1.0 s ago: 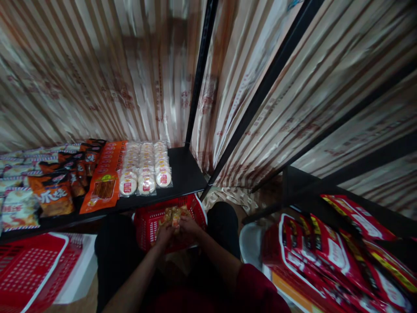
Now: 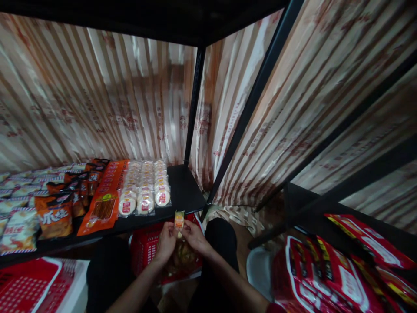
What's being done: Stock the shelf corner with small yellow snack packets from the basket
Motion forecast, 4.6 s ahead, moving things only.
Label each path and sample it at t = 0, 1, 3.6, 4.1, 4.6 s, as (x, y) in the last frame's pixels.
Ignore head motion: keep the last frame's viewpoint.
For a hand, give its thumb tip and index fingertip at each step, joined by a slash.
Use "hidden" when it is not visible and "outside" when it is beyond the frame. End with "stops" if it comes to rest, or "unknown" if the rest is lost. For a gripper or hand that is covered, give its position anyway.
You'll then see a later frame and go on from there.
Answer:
small yellow snack packet: (179, 221) (180, 188) (170, 162) stops
left hand: (175, 228)/(175, 227) (180, 196)/(181, 196) unknown
right hand: (178, 229)/(176, 225) (183, 196)/(182, 193) (173, 171)/(170, 168) unknown

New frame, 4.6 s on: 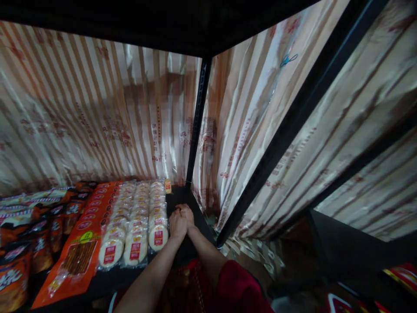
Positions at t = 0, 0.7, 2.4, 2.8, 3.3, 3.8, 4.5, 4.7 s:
left hand: (181, 211)/(180, 210) (183, 233)/(182, 231) outside outside outside outside/(174, 308) outside/(172, 307) outside

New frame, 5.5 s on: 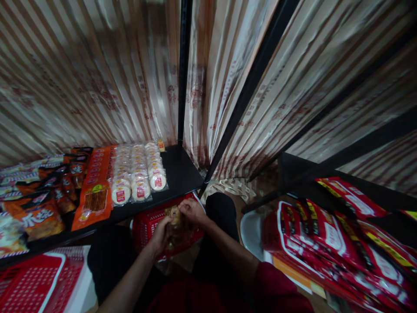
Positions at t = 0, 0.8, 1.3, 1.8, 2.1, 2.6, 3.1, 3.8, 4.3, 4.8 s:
small yellow snack packet: (175, 218) (177, 206) (176, 201) (177, 196) (179, 190) (180, 183) (180, 174) (179, 162) (178, 153) (176, 146)
left hand: (174, 219)/(179, 218) (174, 206)/(179, 214) (171, 204)/(177, 210) (172, 199)/(176, 204) (175, 193)/(176, 197) (179, 188)/(176, 188) (181, 180)/(180, 178) (181, 170)/(181, 168) (180, 164)/(182, 162) (178, 155)/(179, 153)
right hand: (181, 207)/(180, 210) (184, 200)/(179, 205) (183, 203)/(179, 205) (184, 199)/(179, 198) (183, 195)/(179, 195) (183, 188)/(183, 188) (183, 179)/(184, 181) (183, 168)/(182, 169) (182, 162)/(181, 162) (181, 155)/(179, 155)

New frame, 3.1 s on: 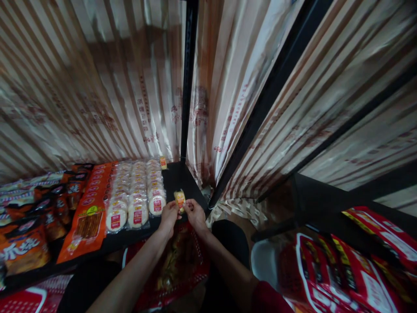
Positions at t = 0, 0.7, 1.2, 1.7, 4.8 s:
small yellow snack packet: (180, 201) (180, 186) (179, 176) (177, 167) (170, 162)
left hand: (181, 206)/(180, 203) (182, 193)/(181, 190) (181, 185)/(183, 183) (179, 175)/(181, 172) (180, 198)/(186, 201)
right hand: (183, 204)/(184, 206) (184, 190)/(183, 191) (184, 182)/(182, 182) (182, 174)/(181, 173) (185, 192)/(180, 190)

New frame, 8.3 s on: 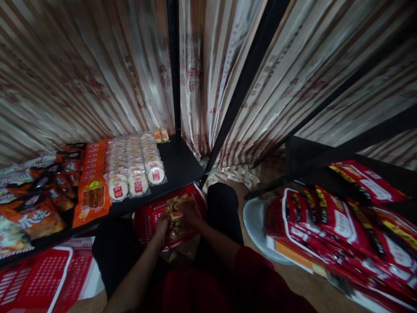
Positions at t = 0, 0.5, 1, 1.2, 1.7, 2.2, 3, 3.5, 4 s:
small yellow snack packet: (176, 215) (178, 211) (178, 209) (178, 207) (177, 197) (177, 188) (181, 174) (179, 168) (179, 161)
left hand: (171, 217)/(171, 217) (173, 216)/(171, 213) (176, 216)/(172, 207) (178, 214)/(174, 205) (180, 207)/(174, 200) (181, 198)/(174, 193) (182, 182)/(179, 179) (183, 175)/(182, 173) (182, 168)/(181, 166)

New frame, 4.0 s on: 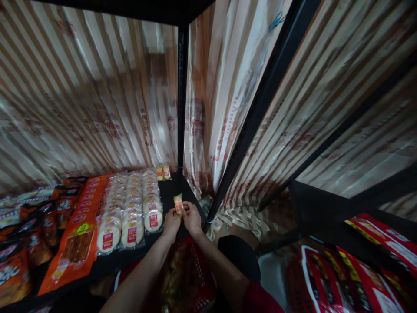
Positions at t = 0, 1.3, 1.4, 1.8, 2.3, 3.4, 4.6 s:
small yellow snack packet: (179, 204) (177, 184) (176, 183) (176, 178) (175, 173) (173, 170) (173, 170)
left hand: (182, 213)/(181, 210) (177, 193)/(177, 189) (177, 191)/(177, 188) (178, 188)/(176, 183) (176, 181)/(171, 178) unknown
right hand: (184, 211)/(182, 205) (181, 192)/(180, 187) (181, 191)/(180, 186) (179, 186)/(179, 181) (178, 180)/(179, 176) (175, 177)/(176, 170) (175, 177)/(174, 173)

